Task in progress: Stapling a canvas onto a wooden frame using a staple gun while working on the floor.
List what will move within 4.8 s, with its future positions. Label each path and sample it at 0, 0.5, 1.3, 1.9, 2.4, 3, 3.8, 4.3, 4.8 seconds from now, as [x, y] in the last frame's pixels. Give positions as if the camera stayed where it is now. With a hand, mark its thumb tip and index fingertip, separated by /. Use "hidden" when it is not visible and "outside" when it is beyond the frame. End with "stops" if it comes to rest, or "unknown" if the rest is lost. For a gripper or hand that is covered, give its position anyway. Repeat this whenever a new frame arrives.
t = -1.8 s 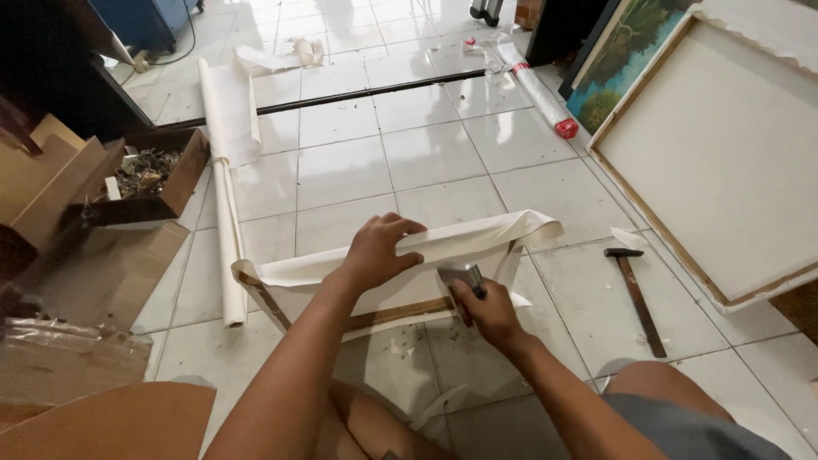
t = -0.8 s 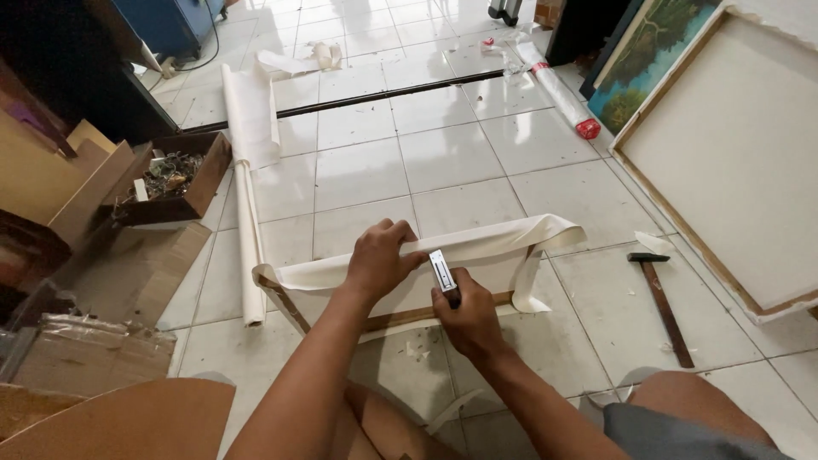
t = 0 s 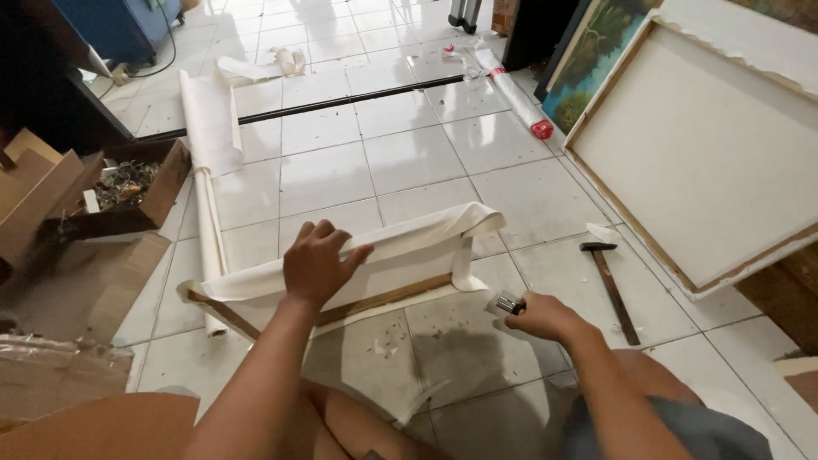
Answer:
small wooden frame with loose white canvas: [355, 279] [344, 279] [346, 276] [343, 270] [341, 270] [343, 262] [342, 265] [342, 276] [342, 324]
metal staple gun: [507, 305] [533, 292] stops
left hand: [368, 246]/[348, 242] [431, 221]/[420, 228] [442, 219]/[430, 225] [448, 222]/[430, 229] [444, 217]/[429, 219] [435, 207]/[424, 216] [435, 219]/[416, 213] [436, 245]/[416, 221] [436, 315]/[394, 313]
right hand: [497, 320]/[519, 316] [465, 270]/[484, 259] [479, 242]/[484, 257] [477, 207]/[491, 234] [458, 213]/[454, 247] [441, 207]/[453, 231] [442, 217]/[452, 255] [448, 236]/[455, 271] [456, 307]/[465, 336]

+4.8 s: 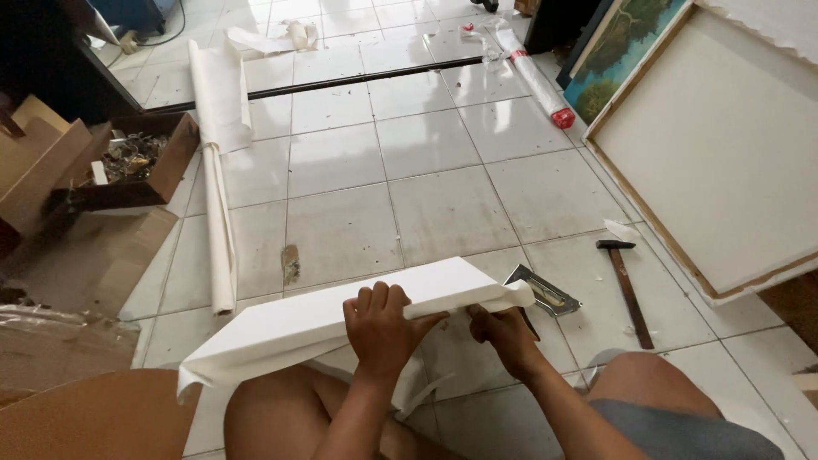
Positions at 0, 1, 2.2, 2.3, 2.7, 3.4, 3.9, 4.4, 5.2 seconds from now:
small wooden frame with loose white canvas: [350, 314] [352, 254] [354, 284] [352, 283] [355, 291] [362, 299] [365, 287] [403, 261] [402, 246]
metal staple gun: [539, 293] [539, 293] [545, 235] [513, 222] [469, 236] [482, 242] [545, 278] [572, 277] [545, 270]
left hand: [447, 311]/[404, 306] [423, 236]/[426, 219] [438, 212]/[411, 215] [439, 212]/[412, 216] [448, 221]/[419, 219] [454, 223]/[425, 222] [419, 222]/[411, 219] [485, 207]/[470, 203] [479, 201]/[459, 194]
right hand: [467, 303]/[475, 333] [452, 220]/[462, 259] [519, 254]/[517, 252] [495, 245]/[493, 244] [461, 234]/[461, 258] [476, 238]/[470, 265] [528, 286]/[555, 284] [508, 205]/[492, 216] [519, 299]/[555, 280]

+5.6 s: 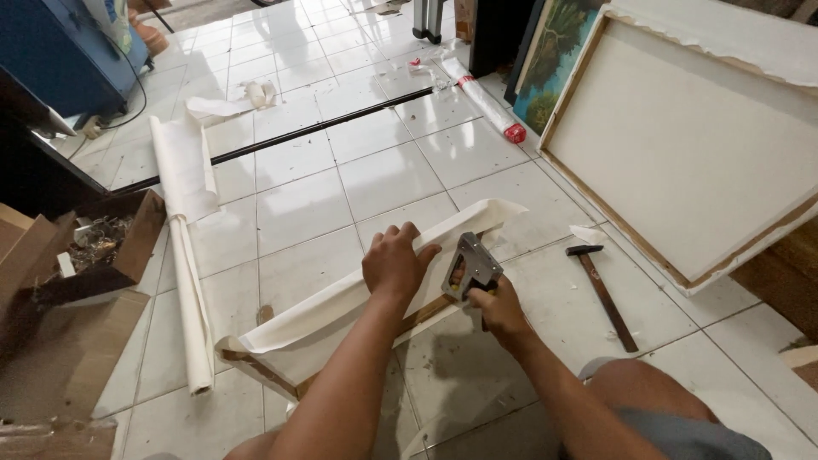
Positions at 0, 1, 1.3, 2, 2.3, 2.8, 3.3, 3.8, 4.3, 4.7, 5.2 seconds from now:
small wooden frame with loose white canvas: [363, 307] [355, 311] [323, 334] [317, 351] stops
metal staple gun: [470, 266] [503, 288] [531, 297] [537, 301] stops
left hand: [435, 248]/[415, 239] [431, 247]/[404, 250] [389, 272]/[362, 274] [426, 243]/[409, 263] [414, 232]/[400, 259] [413, 235]/[388, 258] [418, 242]/[392, 265] stops
right hand: [469, 294]/[473, 293] [488, 307]/[510, 305] [514, 313]/[523, 294] [437, 273]/[442, 277] [440, 269]/[445, 267] [455, 329]/[451, 323] stops

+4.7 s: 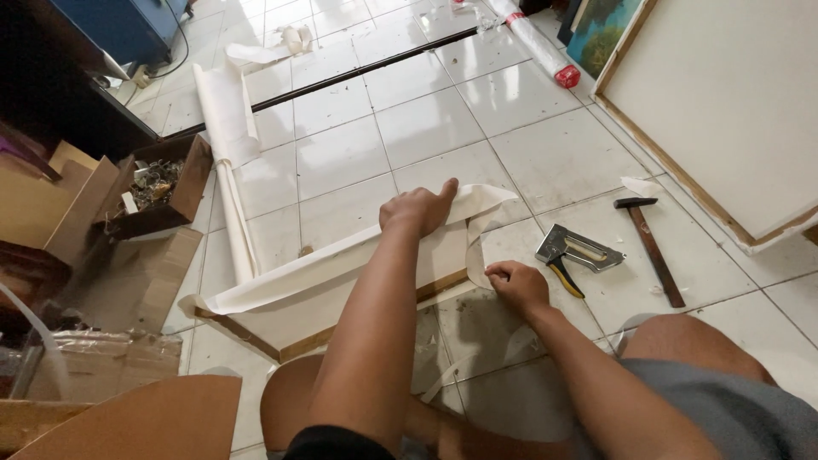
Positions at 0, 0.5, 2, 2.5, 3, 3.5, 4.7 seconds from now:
small wooden frame with loose white canvas: [351, 277] [352, 278] [353, 276] [352, 274] [352, 273] [358, 285] [355, 241]
left hand: [453, 177]/[426, 204] [455, 177]/[426, 205] [454, 175]/[426, 203] [453, 173]/[424, 199] [454, 173]/[424, 199] [471, 203]/[459, 209] [481, 242]/[474, 205]
right hand: [491, 275]/[485, 272] [490, 275]/[485, 272] [492, 276]/[485, 272] [491, 275]/[486, 272] [491, 276]/[486, 274] [480, 247]/[487, 238] [487, 213]/[497, 195]

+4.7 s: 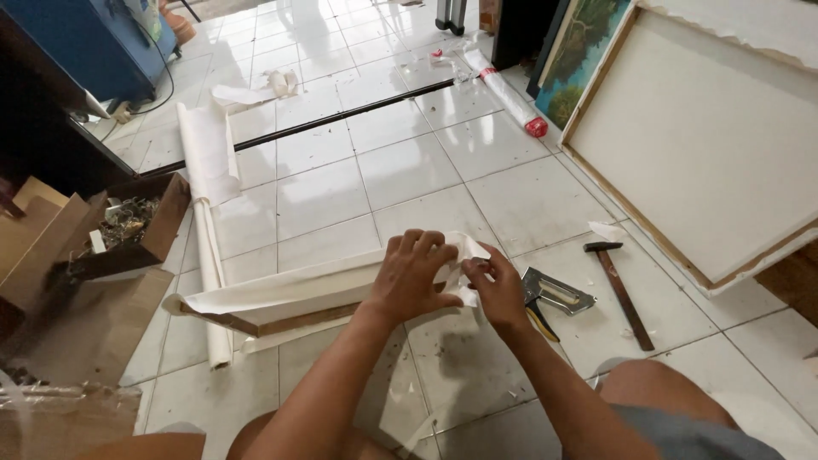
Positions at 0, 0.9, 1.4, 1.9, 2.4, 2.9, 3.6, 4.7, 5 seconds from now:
left hand: [457, 292]/[451, 256] [447, 252]/[439, 249] [442, 243]/[435, 247] [448, 240]/[437, 245] [449, 243]/[438, 246] [448, 251]/[441, 249] [461, 282]/[422, 254] [436, 243]/[433, 238] [434, 244]/[433, 237]
right hand: [463, 263]/[473, 245] [460, 257]/[464, 242] [449, 276]/[451, 251] [446, 269]/[443, 250] [459, 258]/[462, 244] [457, 252]/[458, 238] [456, 257]/[453, 237] [450, 265]/[448, 268] [443, 265]/[439, 268]

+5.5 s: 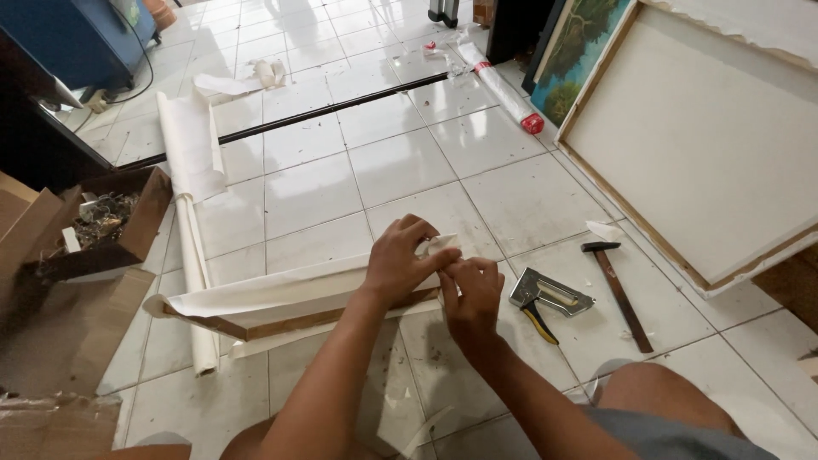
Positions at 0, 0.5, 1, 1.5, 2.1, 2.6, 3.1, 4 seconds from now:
small wooden frame with loose white canvas: [317, 298] [320, 295] [319, 296] [318, 294] [316, 293] [315, 292] [316, 290] [322, 275]
left hand: [449, 245]/[437, 242] [441, 247]/[429, 245] [454, 255]/[436, 245] [454, 243]/[445, 240] [451, 261]/[451, 254] [447, 261]/[445, 244] [443, 267]/[438, 249] [447, 243]/[434, 232]
right hand: [438, 269]/[438, 268] [457, 247]/[466, 249] [453, 248]/[465, 248] [455, 250]/[463, 250] [460, 252]/[466, 251] [450, 248]/[453, 263] [454, 251]/[457, 267] [451, 237]/[453, 230]

